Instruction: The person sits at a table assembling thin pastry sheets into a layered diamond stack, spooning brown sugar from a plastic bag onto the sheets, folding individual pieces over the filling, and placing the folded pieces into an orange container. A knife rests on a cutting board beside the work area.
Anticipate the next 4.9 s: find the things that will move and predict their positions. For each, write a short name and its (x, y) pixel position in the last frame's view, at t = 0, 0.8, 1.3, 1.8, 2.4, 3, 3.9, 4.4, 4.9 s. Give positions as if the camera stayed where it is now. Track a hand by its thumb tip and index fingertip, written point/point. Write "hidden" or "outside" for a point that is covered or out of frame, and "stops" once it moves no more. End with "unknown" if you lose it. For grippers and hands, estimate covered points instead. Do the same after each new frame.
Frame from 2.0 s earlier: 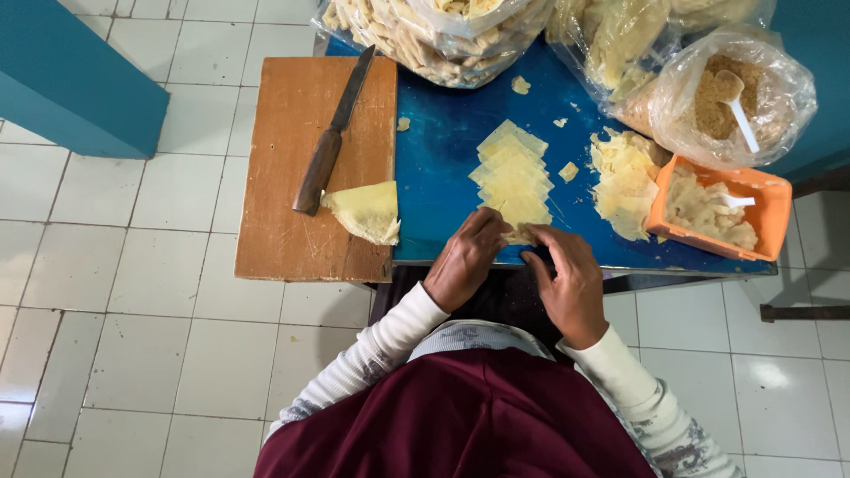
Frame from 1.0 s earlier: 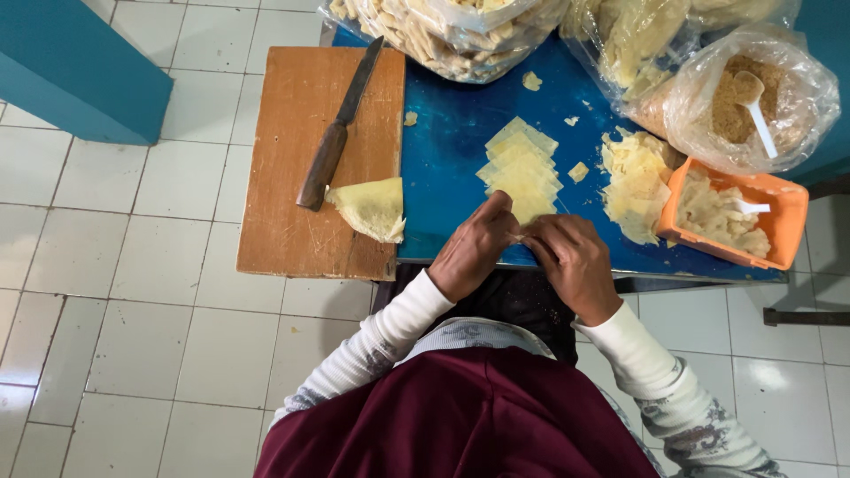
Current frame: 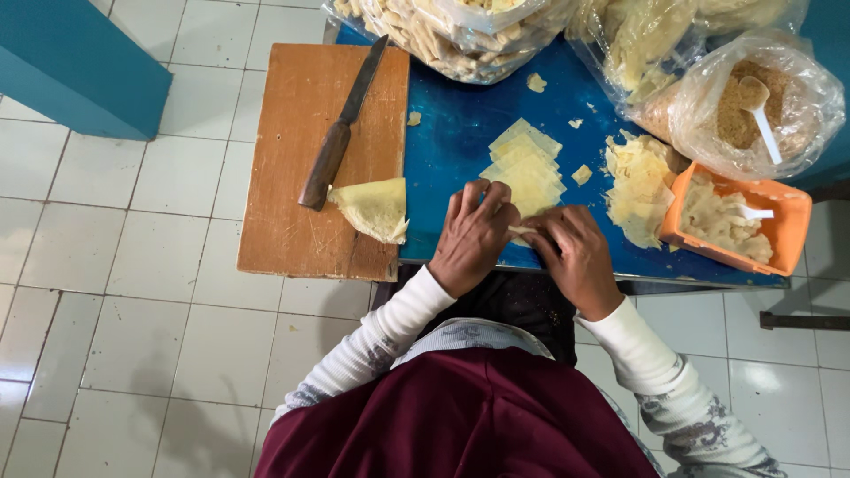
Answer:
white plastic sugar spoon: (761, 116) (761, 116) (761, 116) (754, 115) (749, 115) (750, 112) (588, 198) (551, 233) (645, 195)
thin yellow pastry sheet: (521, 231) (520, 228) (525, 195) hidden hidden hidden hidden hidden hidden
left hand: (515, 231)/(514, 217) (509, 230)/(510, 207) (518, 257)/(521, 226) (521, 257)/(524, 228) (513, 262)/(518, 234) (513, 261)/(517, 233) (497, 223)/(484, 214) (500, 223)/(500, 223) (509, 217)/(503, 219)
right hand: (526, 235)/(530, 221) (546, 228)/(527, 202) (534, 197)/(529, 157) outside (765, 141)/(765, 142) (774, 131)/(766, 126) (621, 224)/(615, 208) (576, 255)/(567, 239) (657, 207)/(660, 217)

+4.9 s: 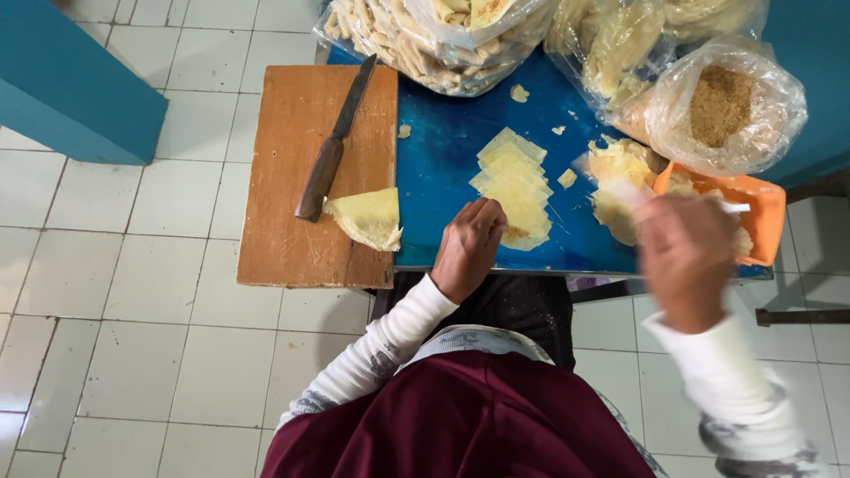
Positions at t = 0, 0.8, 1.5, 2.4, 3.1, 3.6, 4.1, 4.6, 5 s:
white plastic sugar spoon: (630, 197) (727, 124) stops
thin yellow pastry sheet: (525, 230) (524, 230) (516, 235) (517, 228) (520, 222) (520, 219) (520, 185) hidden hidden
left hand: (500, 223)/(495, 225) (507, 244)/(510, 220) (510, 257)/(512, 223) (507, 224)/(507, 223) (512, 215)/(507, 214) (496, 242)/(511, 219) (508, 248)/(515, 227) (518, 255)/(523, 231) (509, 243)/(508, 235)
right hand: (642, 208)/(646, 217) (556, 255)/(553, 244) (530, 249)/(532, 224) (524, 234)/(523, 224) (526, 223)/(528, 217) (541, 229)/(527, 202) (529, 181)/(532, 154) unknown

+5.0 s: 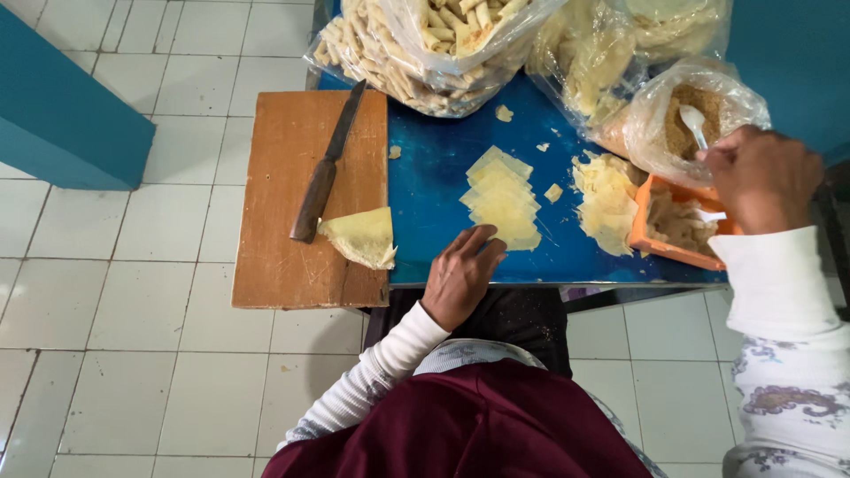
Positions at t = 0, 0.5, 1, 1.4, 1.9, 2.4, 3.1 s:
white plastic sugar spoon: (700, 134) (698, 127) (695, 135) (703, 138) (543, 228) (536, 236) (559, 222)
left hand: (500, 257)/(499, 248) (499, 258)/(497, 249) (497, 259)/(496, 248) (485, 241)/(476, 225) (486, 238)/(475, 230) (479, 234)/(476, 229) (487, 222)/(490, 214)
right hand: (702, 147)/(719, 152) (716, 139)/(725, 140) (722, 150)/(714, 144) (732, 158)/(727, 152) (581, 244)/(574, 233) (564, 245)/(561, 239) (595, 238)/(594, 233)

